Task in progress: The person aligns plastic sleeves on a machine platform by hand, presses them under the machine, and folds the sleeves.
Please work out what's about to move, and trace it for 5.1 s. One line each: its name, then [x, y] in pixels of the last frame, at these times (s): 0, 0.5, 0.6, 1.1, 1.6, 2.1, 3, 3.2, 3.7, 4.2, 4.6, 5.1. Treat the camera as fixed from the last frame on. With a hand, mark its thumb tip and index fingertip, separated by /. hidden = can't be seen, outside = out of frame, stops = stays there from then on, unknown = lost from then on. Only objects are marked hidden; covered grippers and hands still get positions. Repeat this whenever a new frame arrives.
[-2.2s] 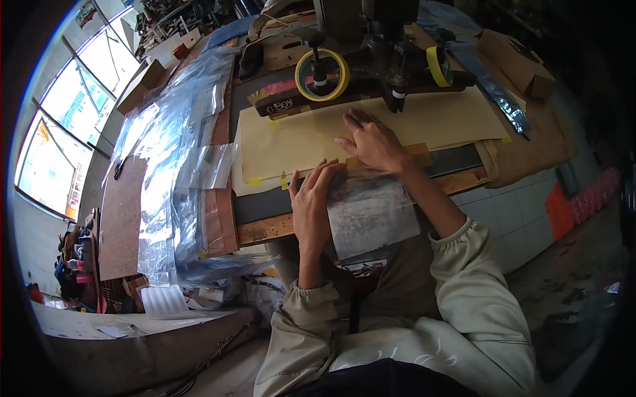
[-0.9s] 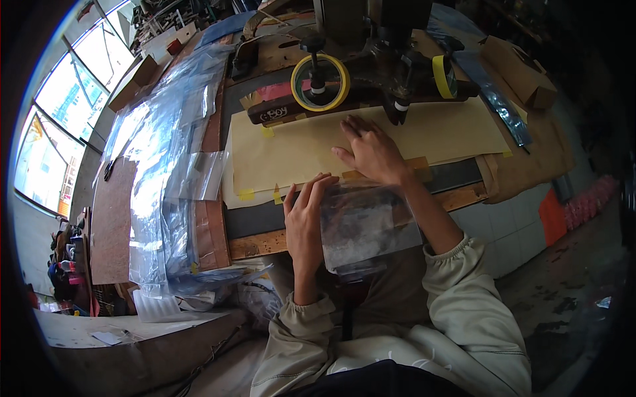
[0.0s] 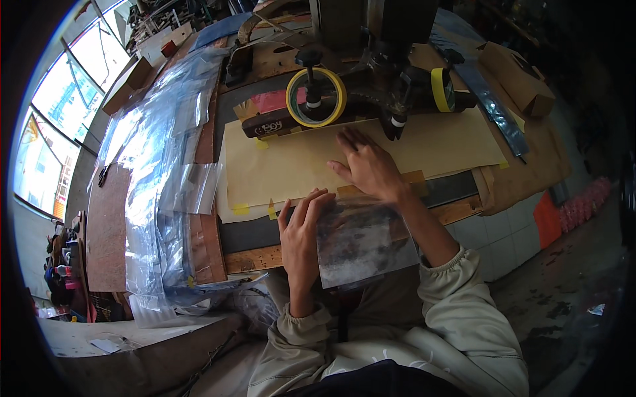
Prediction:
long clear plastic sleeve: [364, 236] [366, 237] [366, 236] [367, 238] [361, 231] [356, 226] [351, 229] stops

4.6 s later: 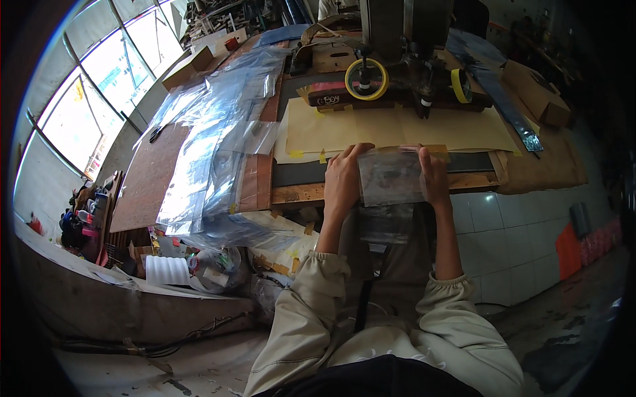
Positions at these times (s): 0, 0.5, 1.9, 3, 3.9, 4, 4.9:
long clear plastic sleeve: [390, 186] [389, 185] [390, 186] [397, 194] [406, 197] stops
left hand: [367, 166]/[368, 147] [366, 167]/[368, 147] [355, 167]/[370, 147] [363, 176]/[369, 162] [367, 176]/[377, 161] stops
right hand: [425, 148]/[419, 162] [424, 148]/[417, 161] [425, 148]/[418, 161] [422, 146]/[409, 149] [369, 128]/[387, 107] [367, 130]/[384, 109] [357, 129]/[367, 111]

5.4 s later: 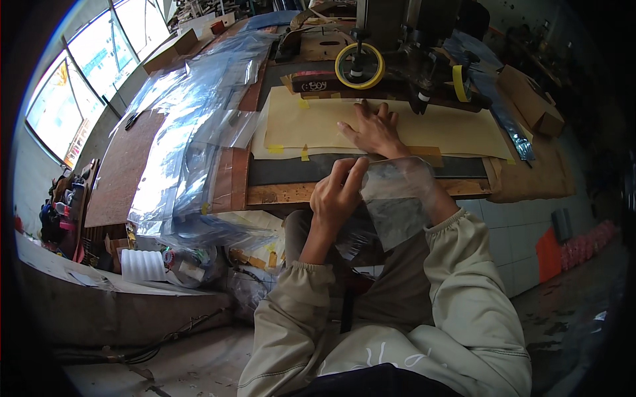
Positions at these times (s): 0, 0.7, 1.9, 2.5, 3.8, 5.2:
long clear plastic sleeve: [392, 198] [392, 200] [394, 203] [394, 207] [325, 274] [190, 265]
left hand: [354, 177]/[363, 158] [355, 177]/[363, 160] [356, 181]/[366, 165] [358, 180]/[368, 163] [294, 275]/[277, 263] [120, 239]/[124, 224]
right hand: [342, 125]/[358, 104] [345, 125]/[363, 103] [341, 127]/[351, 113] [332, 143]/[321, 129] [343, 253]/[342, 250] [354, 265]/[341, 260]

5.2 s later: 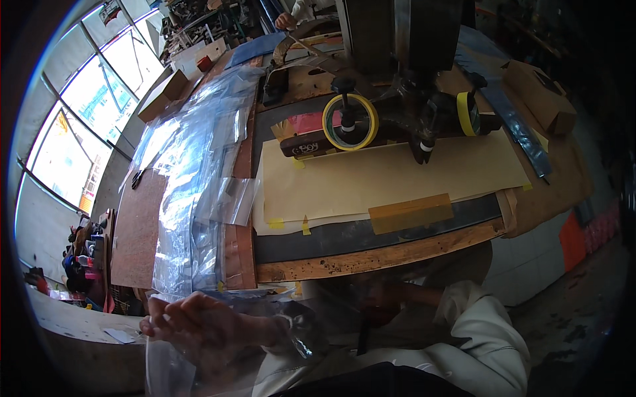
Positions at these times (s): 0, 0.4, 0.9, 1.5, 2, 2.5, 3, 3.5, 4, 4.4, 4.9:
long clear plastic sleeve: [214, 352] [204, 368] [395, 272] [380, 232] [377, 235] [377, 246] [391, 276] [388, 267] stops
left hand: [150, 339]/[150, 332] [151, 370]/[140, 360] [368, 279]/[363, 273] [369, 232]/[353, 198] [365, 229]/[360, 210] [367, 232]/[365, 211] [363, 265]/[369, 223] [381, 237]/[368, 196] [362, 225]/[350, 201] [369, 310]/[345, 284] [367, 307]/[375, 293]
right hand: [371, 298]/[358, 296] [374, 266]/[369, 255] [425, 268]/[427, 235] [403, 222]/[409, 200] [395, 227]/[389, 196] [393, 229]/[392, 210] [411, 253]/[420, 251] [430, 299]/[396, 277] [389, 213]/[392, 184] [389, 214]/[392, 185] [387, 193]/[391, 168]

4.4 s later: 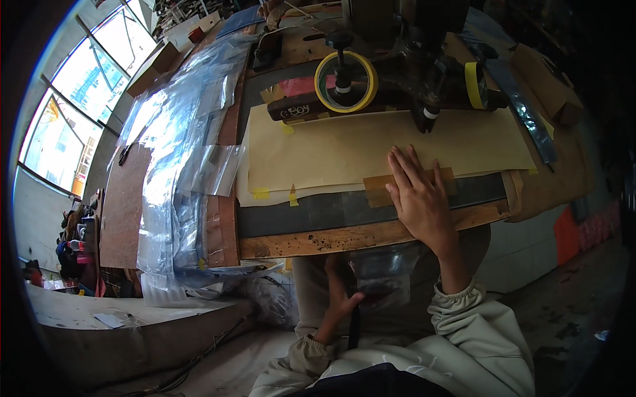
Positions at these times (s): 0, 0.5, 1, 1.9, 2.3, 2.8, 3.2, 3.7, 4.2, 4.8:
long clear plastic sleeve: [382, 243] [384, 246] [384, 243] [386, 261] [384, 261] [384, 259] [384, 258] [384, 251] [381, 248] [380, 244]
left hand: [364, 289]/[339, 259] [361, 286]/[371, 271] [371, 278]/[366, 270] [379, 301]/[374, 294] [379, 300]/[373, 293] [375, 297]/[371, 291] [375, 296]/[371, 290] [377, 286]/[373, 282] [375, 280]/[372, 273] [370, 274]/[370, 270]
right hand: [390, 185]/[395, 154] [389, 163]/[394, 137] [391, 161]/[395, 137] [350, 194]/[375, 151] unknown

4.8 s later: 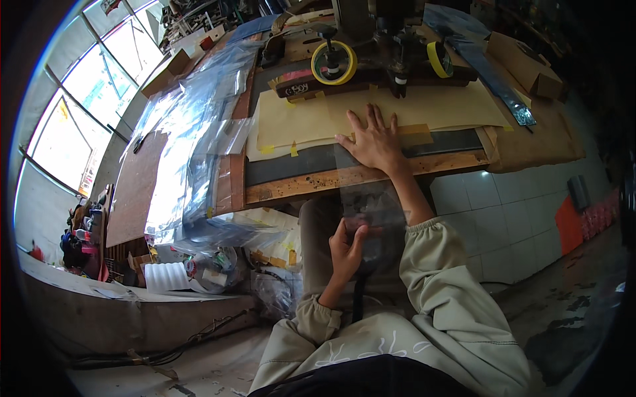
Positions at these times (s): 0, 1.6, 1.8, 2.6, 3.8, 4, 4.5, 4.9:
long clear plastic sleeve: [370, 197] [370, 197] [370, 197] [371, 197] [376, 207] [379, 212] [387, 225] [383, 218]
left hand: [363, 225]/[363, 223] [361, 223]/[363, 223] [362, 223]/[363, 224] [361, 224]/[363, 223] [364, 222]/[363, 221] [369, 227]/[367, 225] [383, 271]/[382, 263] [377, 265]/[376, 258]

